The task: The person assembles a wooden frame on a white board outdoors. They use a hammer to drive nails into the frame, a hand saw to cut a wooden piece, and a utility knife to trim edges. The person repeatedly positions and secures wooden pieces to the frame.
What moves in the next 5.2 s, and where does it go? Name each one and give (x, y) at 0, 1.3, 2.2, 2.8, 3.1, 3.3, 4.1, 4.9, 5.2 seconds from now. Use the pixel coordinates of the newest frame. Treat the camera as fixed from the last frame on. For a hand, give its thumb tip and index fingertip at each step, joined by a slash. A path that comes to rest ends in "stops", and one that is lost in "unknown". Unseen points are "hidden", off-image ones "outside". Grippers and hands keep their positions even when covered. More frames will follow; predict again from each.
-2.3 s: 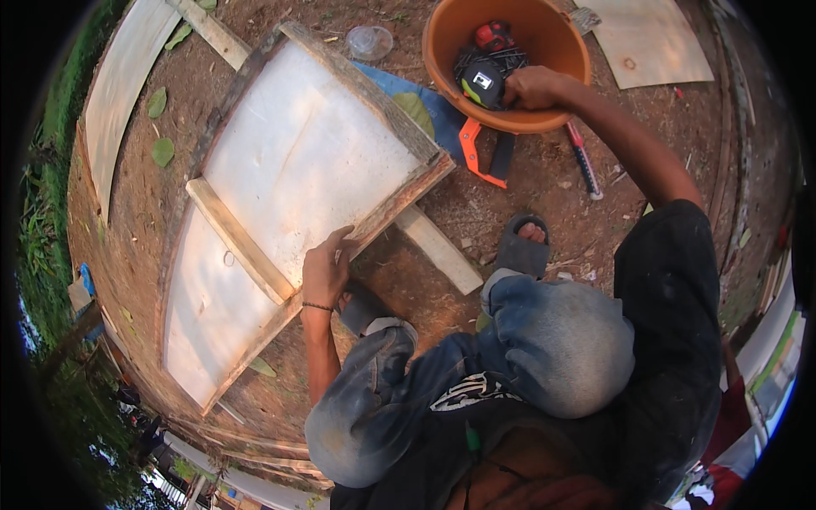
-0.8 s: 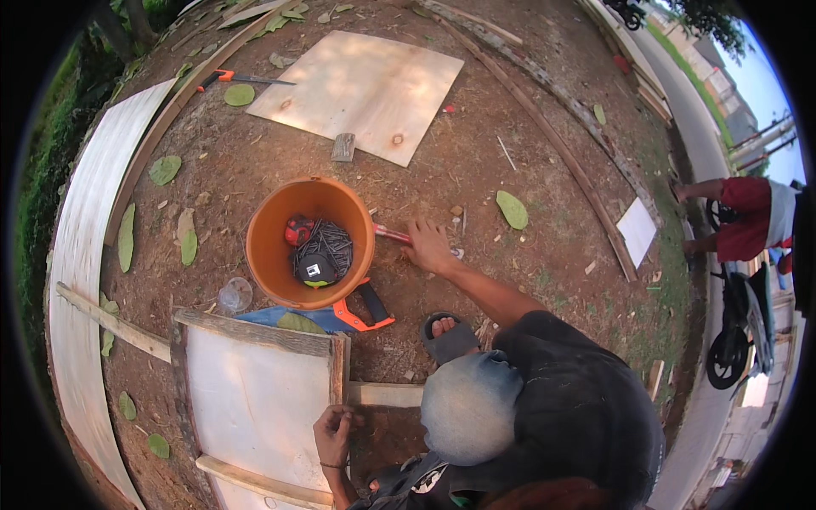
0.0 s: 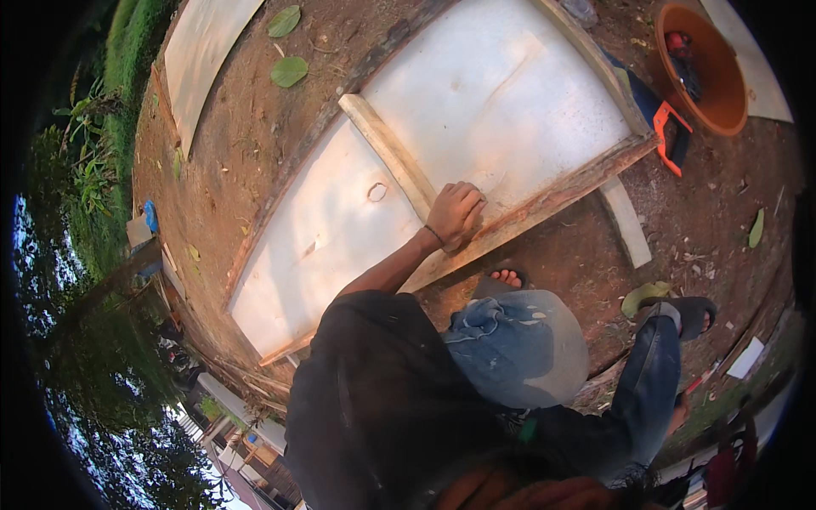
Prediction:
red-handled claw hammer: (695, 384) (639, 292) (587, 308) (567, 302) (545, 314) stops
short wooden crosspiece: (395, 159) (395, 159) (407, 178) (410, 171) (407, 170) (407, 170) (411, 159) (404, 157) (411, 166)
left hand: (475, 201)/(472, 199) (496, 226)/(487, 211) (457, 202)/(450, 205) (466, 193)/(455, 195) (391, 193)/(401, 198) (382, 209)/(395, 219) (394, 218)/(410, 225) (430, 155)/(434, 160) (433, 156)/(429, 163)
right hand: (692, 380)/(685, 381) (634, 267)/(630, 269) (585, 307)/(586, 302) (560, 297)/(561, 296) (539, 288)/(560, 280) (461, 252)/(477, 227) (443, 224)/(456, 184) (444, 213)/(443, 179) (505, 192)/(509, 170)

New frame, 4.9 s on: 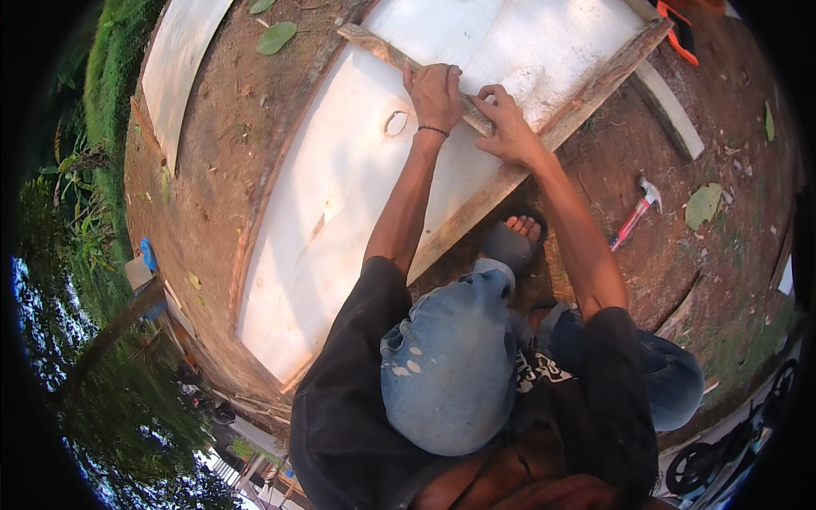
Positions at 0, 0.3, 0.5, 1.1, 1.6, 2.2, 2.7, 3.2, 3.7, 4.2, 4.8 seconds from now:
red-handled claw hammer: (631, 222) (631, 222) (631, 222) (631, 222) (639, 236) (627, 235) (623, 241) (571, 277) (556, 261) (573, 284) (555, 260)
short wooden crosspiece: (421, 75) (430, 89) (434, 91) (427, 89) (427, 94) stops
long metal nail: hidden hidden hidden hidden hidden (519, 201) (524, 185) (542, 190) (545, 185) (545, 186) (512, 172)
left hand: (451, 68)/(456, 77) (454, 72)/(449, 84) (457, 72)/(450, 86) (454, 75)/(447, 88) (519, 144)/(520, 139) (536, 202)/(532, 194) (527, 193)/(523, 182) (537, 191)/(534, 182) (540, 192)/(537, 180) (536, 189)/(535, 177) (489, 99)/(485, 98)
right hand: (478, 135)/(469, 96) (547, 88)/(543, 67) (606, 114)/(610, 97) (563, 133)/(576, 122) (639, 198)/(654, 203) (599, 227)/(601, 229) (603, 231)/(597, 226) (569, 272)/(556, 266) (551, 254)/(538, 248) (565, 266)/(555, 262) (546, 255)/(539, 247)

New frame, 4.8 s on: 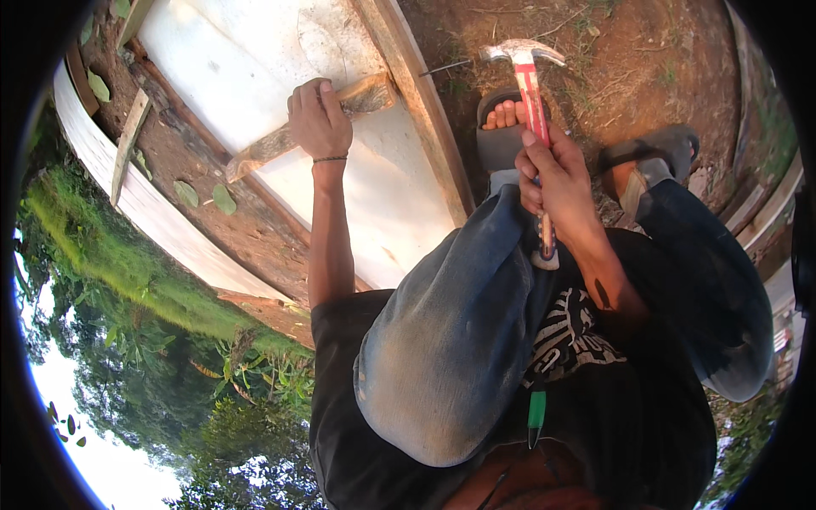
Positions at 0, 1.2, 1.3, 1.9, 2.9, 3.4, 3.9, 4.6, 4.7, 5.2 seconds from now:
red-handled claw hammer: (538, 134) (594, 133) (622, 143) (576, 122) (503, 129) (624, 124) (575, 132) (609, 134) (482, 137) (629, 114)
left hand: (321, 81)/(324, 79) (338, 76)/(337, 91) (340, 72)/(339, 88) (336, 73)/(334, 90) (338, 71)/(337, 87) (334, 74)/(334, 90) (338, 74)/(338, 87) (335, 73)/(332, 89) (335, 72)/(333, 87) (328, 76)/(328, 90)
right hand: (532, 129)/(520, 124) (587, 115)/(581, 128) (598, 115)/(593, 128) (567, 116)/(560, 126) (555, 117)/(552, 127) (600, 109)/(601, 128) (612, 110)/(604, 124) (597, 96)/(590, 111) (536, 108)/(534, 126) (588, 105)/(579, 120)

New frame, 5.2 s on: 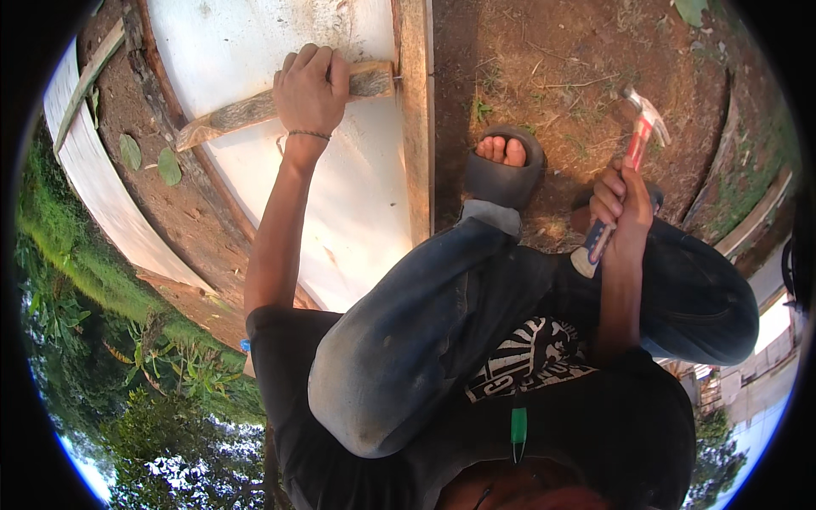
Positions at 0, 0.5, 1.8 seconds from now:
red-handled claw hammer: (625, 176) (521, 163) (574, 124)
short wooden crosspiece: (286, 101) (290, 91) (256, 101)
left hand: (345, 48)/(335, 63) (348, 46)/(338, 62) (426, 27)/(382, 17)
right hand: (596, 160)/(584, 170) (584, 146)/(570, 158) (565, 102)/(572, 118)

